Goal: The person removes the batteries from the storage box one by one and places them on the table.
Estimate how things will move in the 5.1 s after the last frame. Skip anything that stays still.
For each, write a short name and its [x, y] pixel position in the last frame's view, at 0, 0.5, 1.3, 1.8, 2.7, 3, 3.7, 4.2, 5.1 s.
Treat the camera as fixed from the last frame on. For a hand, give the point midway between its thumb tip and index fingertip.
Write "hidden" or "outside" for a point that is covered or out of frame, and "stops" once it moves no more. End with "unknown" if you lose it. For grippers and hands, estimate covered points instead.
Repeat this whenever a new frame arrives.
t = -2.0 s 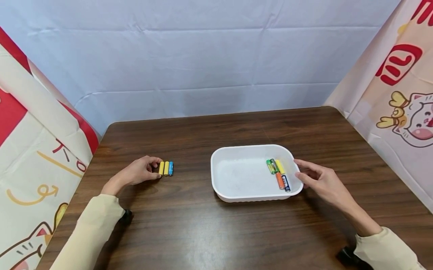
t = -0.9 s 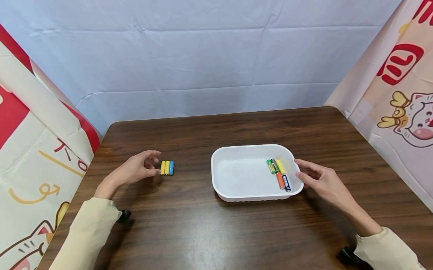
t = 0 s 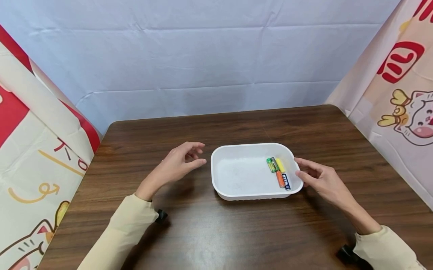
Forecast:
bright green battery: [270, 165] [270, 165] [270, 165] [270, 165] [270, 164] [270, 163] [269, 160] [267, 153] [195, 145]
left hand: [210, 154] [241, 157] [270, 159] [275, 162] [276, 169] [276, 169] [276, 166] [272, 156] [200, 147]

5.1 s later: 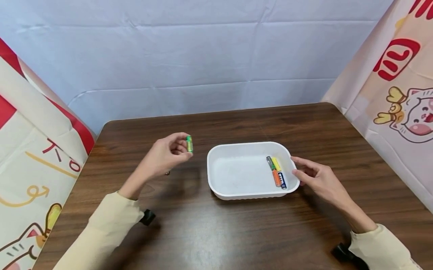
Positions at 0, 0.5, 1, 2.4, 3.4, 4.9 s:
bright green battery: [190, 145] [149, 153] [148, 165] [153, 167] stops
left hand: [196, 147] [156, 156] [153, 165] [158, 165] [198, 153] [273, 168]

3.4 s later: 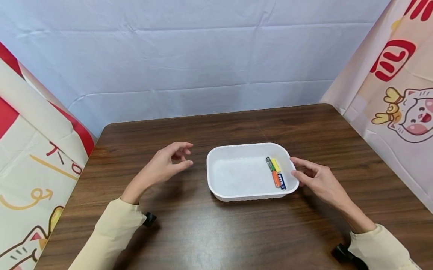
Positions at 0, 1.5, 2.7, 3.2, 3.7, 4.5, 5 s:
orange battery: [276, 179] [276, 179] [276, 179] [277, 180] [278, 181] [277, 179] [271, 169]
left hand: [197, 155] [272, 168] [281, 178] [282, 180] [283, 181] [282, 181] [275, 174]

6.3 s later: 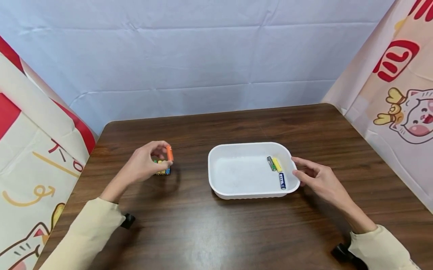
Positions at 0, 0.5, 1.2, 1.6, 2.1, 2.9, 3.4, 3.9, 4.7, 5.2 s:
orange battery: [170, 154] [146, 159] [148, 166] [149, 167] [149, 167] hidden hidden [149, 167] stops
left hand: [176, 156] [152, 162] [153, 167] [155, 167] [154, 168] [159, 161] [189, 159] [221, 155] [270, 153] [275, 156]

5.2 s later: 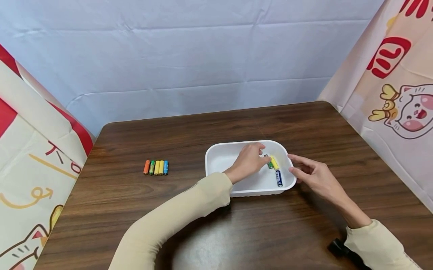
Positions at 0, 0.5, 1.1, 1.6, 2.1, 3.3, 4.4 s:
dark green and black battery: [269, 162] [269, 162] [268, 160] [268, 159] [272, 156] [199, 148] [137, 160]
left hand: [272, 153] [273, 158] [273, 165] [273, 165] [277, 161] [205, 152] [143, 162]

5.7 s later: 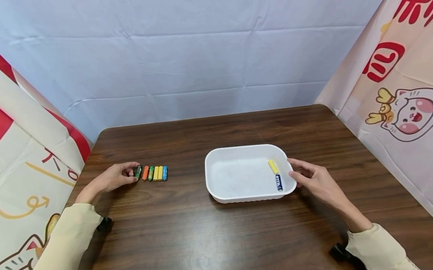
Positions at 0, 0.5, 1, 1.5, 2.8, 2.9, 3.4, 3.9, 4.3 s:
left hand: [144, 172] [144, 172] [143, 168] [155, 165] [247, 168] [254, 168] [277, 173] [281, 179] [283, 180]

